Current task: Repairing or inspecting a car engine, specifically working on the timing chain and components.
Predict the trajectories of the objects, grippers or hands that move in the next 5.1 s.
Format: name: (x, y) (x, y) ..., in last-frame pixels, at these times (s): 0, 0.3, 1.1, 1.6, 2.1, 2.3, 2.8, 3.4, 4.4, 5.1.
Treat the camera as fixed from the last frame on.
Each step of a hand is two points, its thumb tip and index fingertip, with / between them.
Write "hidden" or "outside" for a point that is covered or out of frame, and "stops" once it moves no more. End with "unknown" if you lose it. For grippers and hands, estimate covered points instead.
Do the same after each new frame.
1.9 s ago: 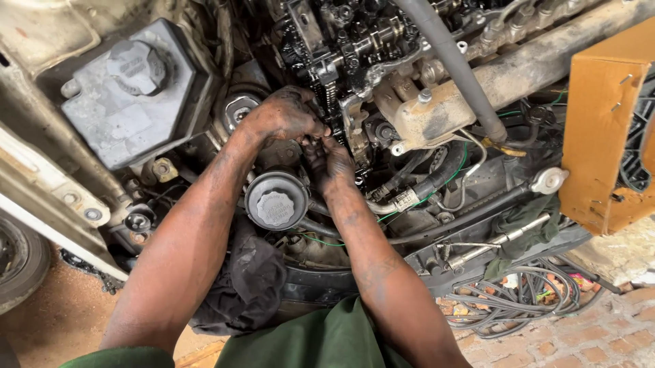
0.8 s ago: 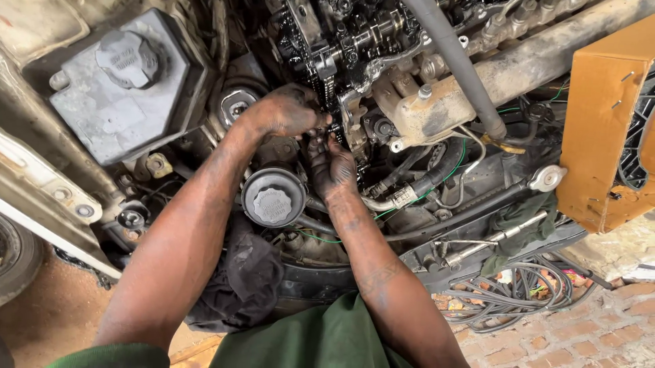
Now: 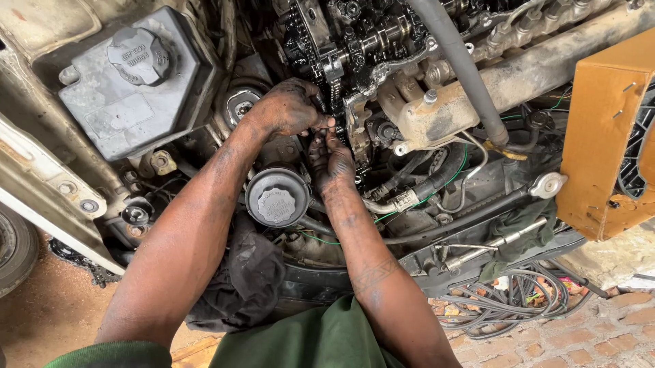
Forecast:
left hand: (334, 124)/(309, 93) (313, 112)/(297, 124) (333, 126)/(313, 99) (319, 113)/(303, 121) (321, 115)/(312, 118) (330, 117)/(303, 95) (328, 120)/(303, 121) (322, 122)/(294, 127) (329, 123)/(306, 118) (327, 119)/(299, 130)

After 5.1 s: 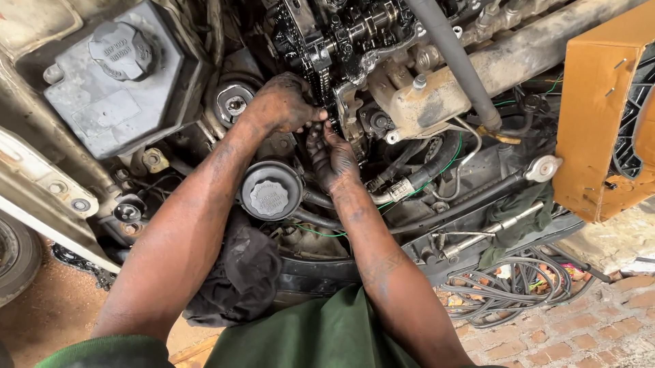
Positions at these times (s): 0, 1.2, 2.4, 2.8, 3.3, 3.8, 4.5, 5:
left hand: (326, 117)/(298, 129) (327, 113)/(302, 119) (335, 117)/(314, 98) (334, 118)/(308, 105) (326, 113)/(318, 115) (331, 108)/(313, 115) (317, 122)/(306, 122) (315, 114)/(313, 110)

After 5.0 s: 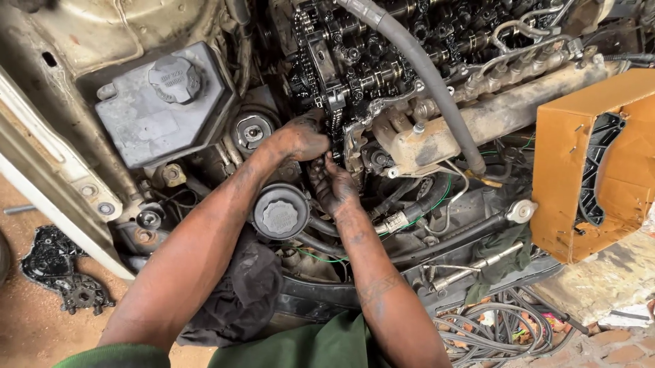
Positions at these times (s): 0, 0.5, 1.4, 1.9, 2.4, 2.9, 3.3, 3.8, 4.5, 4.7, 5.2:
metal timing chain: (336, 123) (336, 123) (337, 119) (337, 116) (336, 122) (332, 114) (337, 117) (336, 121) (336, 119) (340, 121) (323, 139)
small black chain tensioner: hidden hidden hidden hidden hidden hidden (328, 173) (332, 181) (334, 191) (333, 199) (392, 233)
left hand: (318, 147)/(317, 143) (342, 144)/(324, 120) (334, 135)/(322, 122) (332, 133)/(320, 115) (329, 139)/(320, 118) (329, 136)/(317, 110) (339, 132)/(326, 122) (337, 141)/(324, 131) (338, 150)/(319, 129) (334, 144)/(321, 145) (353, 204)/(334, 159)
right hand: (327, 156)/(323, 155) (327, 159)/(324, 156) (329, 159)/(326, 155) (329, 158)/(326, 154) (320, 173)/(314, 170) (334, 166)/(330, 164) (336, 159)/(333, 164) (338, 176)/(334, 179) (337, 188)/(333, 195) (338, 192)/(332, 202) (389, 235)/(385, 228)

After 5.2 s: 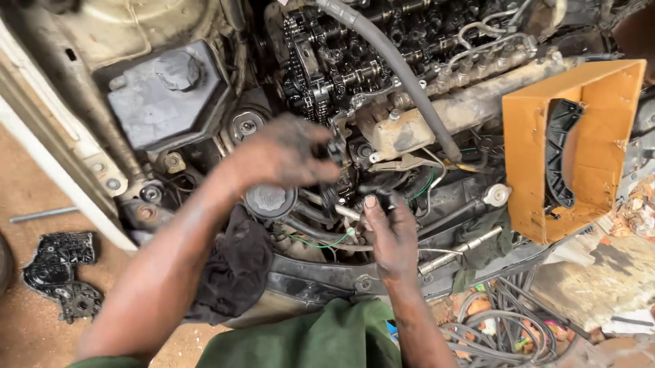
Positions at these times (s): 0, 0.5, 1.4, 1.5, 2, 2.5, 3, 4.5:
small black chain tensioner: (372, 199) (382, 240) (405, 263) (402, 250) (367, 246) (350, 224) (356, 237) (294, 238)
narrow black chain guide piece: hidden (426, 257) (509, 327) (546, 345) (440, 315) (405, 289) (399, 295) (592, 169)
left hand: (338, 174)/(322, 141) (383, 269)/(370, 234) (425, 295)/(408, 260) (422, 283)/(407, 258) (390, 260)/(366, 247) (375, 237)/(345, 226) (382, 260)/(349, 253) (307, 254)/(297, 233)
right hand: (370, 200)/(367, 197) (397, 243)/(400, 237) (495, 327)/(498, 303) (533, 347)/(543, 328) (426, 307)/(447, 288) (382, 289)/(409, 267) (390, 294)/(402, 268) (595, 180)/(569, 184)

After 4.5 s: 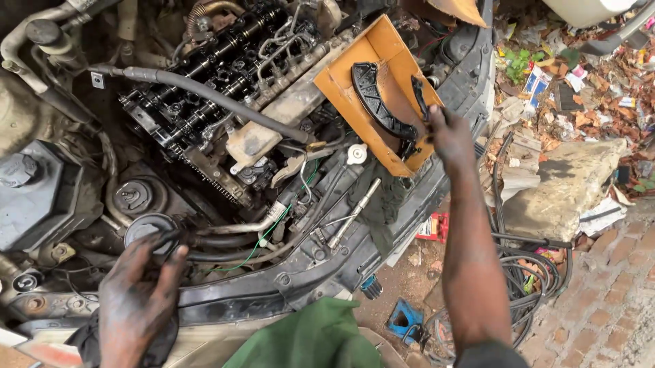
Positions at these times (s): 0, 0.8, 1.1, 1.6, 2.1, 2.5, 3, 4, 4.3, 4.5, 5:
metal timing chain: (203, 176) (203, 176) (213, 144) (234, 152) (240, 150) (242, 157) (225, 156) (209, 161) (213, 163) (220, 167) (229, 170)
small black chain tensioner: (166, 241) (232, 199) (249, 188) (246, 200) (230, 200) (201, 177) (253, 188) (247, 208) (247, 210) (248, 212) (250, 215)
narrow black chain guide piece: (421, 99) (362, 123) stops
left hand: (182, 250)/(171, 238) (142, 184)/(128, 175) (186, 140)/(179, 140) (200, 135)/(193, 131) (199, 128)/(188, 123) (197, 126)/(189, 119) (185, 118)/(194, 121) (172, 116)/(184, 120) (177, 118)/(186, 123) (185, 125)/(191, 125) (193, 128)/(201, 130)
right hand: (430, 107)/(424, 119) (328, 153)/(333, 143) (244, 193)/(248, 182) (239, 206)/(248, 198) (224, 205)/(229, 197) (195, 185)/(201, 175) (245, 195)/(250, 191) (243, 211)/(245, 203) (241, 211)/(244, 203) (241, 214)/(245, 206) (244, 217)/(250, 208)

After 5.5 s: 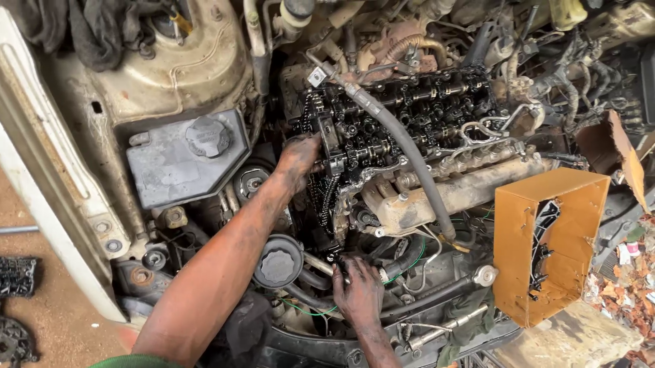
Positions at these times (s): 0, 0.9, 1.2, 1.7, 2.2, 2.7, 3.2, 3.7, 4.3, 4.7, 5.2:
metal timing chain: (329, 194) (332, 193) (326, 194) (328, 197) (330, 194) (329, 198) (329, 200) (331, 200) (327, 203) (323, 212) (314, 213)
left hand: (317, 137)/(323, 148) (324, 138)/(329, 143) (318, 136)/(326, 139) (318, 139)/(326, 142) (317, 134)/(328, 140) (315, 141)/(326, 146) (316, 143)/(324, 148) (317, 144)/(334, 151) (303, 147)/(303, 163) (301, 162)/(304, 152) (324, 142)/(319, 159)
right hand: (337, 267)/(344, 256) (339, 268)/(347, 259) (338, 268)/(344, 259) (337, 270)/(345, 261) (339, 268)/(348, 260) (340, 273)/(347, 263) (339, 273)/(348, 264) (338, 274)/(348, 265) (344, 268)/(349, 259) (322, 170)/(352, 152) (317, 165)/(342, 152)

